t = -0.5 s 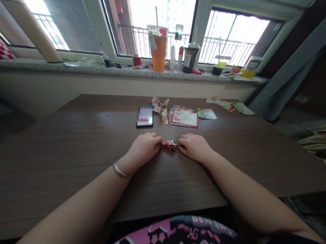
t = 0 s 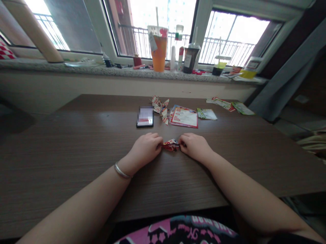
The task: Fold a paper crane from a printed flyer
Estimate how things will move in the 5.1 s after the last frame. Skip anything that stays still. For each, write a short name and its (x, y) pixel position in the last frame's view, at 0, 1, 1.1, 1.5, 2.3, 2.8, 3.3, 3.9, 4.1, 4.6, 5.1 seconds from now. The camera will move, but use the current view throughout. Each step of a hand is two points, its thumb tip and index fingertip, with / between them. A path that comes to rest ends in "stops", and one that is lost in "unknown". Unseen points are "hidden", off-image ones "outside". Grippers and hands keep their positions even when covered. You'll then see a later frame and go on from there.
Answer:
folded printed flyer paper: (171, 145) (169, 146) (169, 145) (172, 138) (170, 139) (171, 143) (171, 145) (172, 147) (172, 148) (172, 149) (172, 146)
left hand: (160, 146)/(160, 147) (164, 149)/(164, 146) (164, 148)/(165, 144) (168, 150)/(167, 133) (169, 140)/(168, 136) (172, 142)/(170, 139) (172, 142)/(169, 140) (174, 144)/(171, 142) (174, 144)/(171, 142) (171, 141)/(168, 143) (173, 143)/(168, 137)
right hand: (181, 145)/(181, 145) (180, 146)/(181, 146) (180, 145)/(182, 146) (180, 140)/(183, 141) (173, 144)/(175, 138) (175, 144)/(174, 142) (175, 143)/(175, 142) (174, 146)/(173, 146) (173, 145)/(174, 146) (173, 145)/(176, 146) (173, 144)/(174, 141)

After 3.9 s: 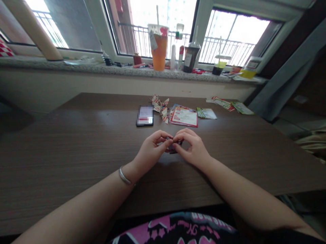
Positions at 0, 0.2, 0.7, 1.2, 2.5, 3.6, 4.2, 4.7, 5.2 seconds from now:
folded printed flyer paper: (173, 145) (173, 146) (172, 147) (173, 144) (174, 144) (176, 140) (177, 141) (177, 142) (178, 139)
left hand: (174, 142)/(172, 140) (175, 142)/(172, 140) (171, 139)/(169, 141) (173, 141)/(169, 135) (176, 150)/(173, 153) (178, 162)/(180, 147) (176, 165)/(180, 149) (176, 164)/(180, 148) (178, 145)/(177, 145)
right hand: (175, 145)/(173, 144) (174, 143)/(175, 144) (174, 144)/(176, 144) (173, 142)/(175, 139) (173, 139)/(180, 143) (176, 141)/(177, 133) (176, 138)/(178, 132) (175, 132)/(177, 131) (175, 128)/(178, 130)

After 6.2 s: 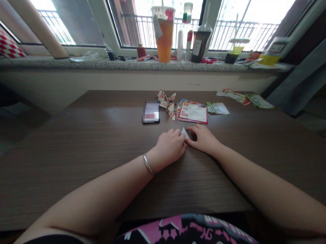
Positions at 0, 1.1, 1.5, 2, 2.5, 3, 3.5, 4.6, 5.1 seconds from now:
folded printed flyer paper: (185, 135) (185, 134) (186, 134) (187, 139) (186, 141) (186, 140) (187, 141) (186, 140) (187, 133)
left hand: (186, 145)/(182, 141) (182, 139)/(182, 133) (183, 139)/(185, 137) (183, 140)/(187, 142) (182, 143)/(182, 143) (186, 143)/(180, 144) (185, 142)/(183, 129) (183, 139)/(183, 133) (181, 133)/(185, 131)
right hand: (186, 139)/(185, 131) (187, 141)/(188, 135) (191, 138)/(188, 138) (192, 140)/(186, 141) (192, 141)/(188, 142) (190, 141)/(190, 142) (189, 143)/(184, 135) (188, 142)/(185, 136) (193, 135)/(188, 133)

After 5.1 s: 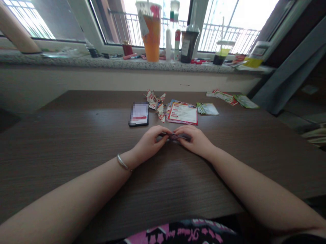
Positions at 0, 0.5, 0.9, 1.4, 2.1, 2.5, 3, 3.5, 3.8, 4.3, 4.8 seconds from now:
folded printed flyer paper: (173, 137) (178, 141) (173, 139) (174, 140) (172, 143) (171, 143) (171, 141) (170, 142) (170, 144) (168, 147) (168, 146)
left hand: (167, 137)/(171, 135) (170, 140)/(174, 140) (167, 141)/(172, 141) (169, 142)/(171, 142) (171, 142)/(168, 133) (171, 142)/(168, 136) (167, 140)/(170, 137) (168, 141)/(170, 140) (168, 142)/(172, 141) (165, 143)/(171, 146) (164, 145)/(172, 147)
right hand: (180, 139)/(174, 137) (179, 146)/(175, 140) (177, 143)/(175, 141) (178, 141)/(177, 142) (177, 141)/(177, 142) (175, 141)/(176, 135) (175, 141)/(173, 136) (177, 141)/(174, 140) (177, 142)/(172, 141) (176, 147)/(170, 146) (174, 147)/(170, 147)

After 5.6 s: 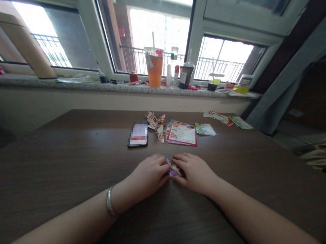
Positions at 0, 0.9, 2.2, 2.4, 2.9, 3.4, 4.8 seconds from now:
folded printed flyer paper: (173, 169) (171, 163) (170, 160) (169, 161) (169, 162) (170, 166) (171, 165)
left hand: (169, 175)/(171, 171) (167, 170)/(168, 168) (165, 170)/(165, 171) (165, 169)/(164, 170) (167, 168)/(166, 170) (167, 170)/(164, 172) (168, 168)/(163, 170)
right hand: (173, 177)/(172, 162) (177, 170)/(175, 168) (172, 171)/(173, 171) (172, 169)/(173, 169) (174, 169)/(174, 170) (174, 169)/(177, 169) (173, 166)/(178, 169)

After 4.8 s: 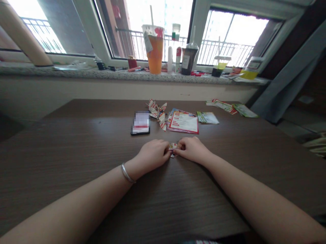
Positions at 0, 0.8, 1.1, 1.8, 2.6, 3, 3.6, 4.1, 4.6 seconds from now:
left hand: (171, 151)/(165, 154) (168, 152)/(168, 150) (168, 153)/(174, 148) (167, 153)/(175, 152) (169, 151)/(172, 149) (172, 156)/(173, 149) (171, 155)/(169, 154) (170, 156)/(170, 155) (171, 157)/(169, 156)
right hand: (175, 150)/(180, 153) (177, 152)/(180, 151) (178, 152)/(179, 151) (177, 151)/(176, 146) (177, 153)/(179, 154) (178, 156)/(175, 155) (176, 156)/(173, 151) (175, 157)/(174, 155) (176, 155)/(176, 155)

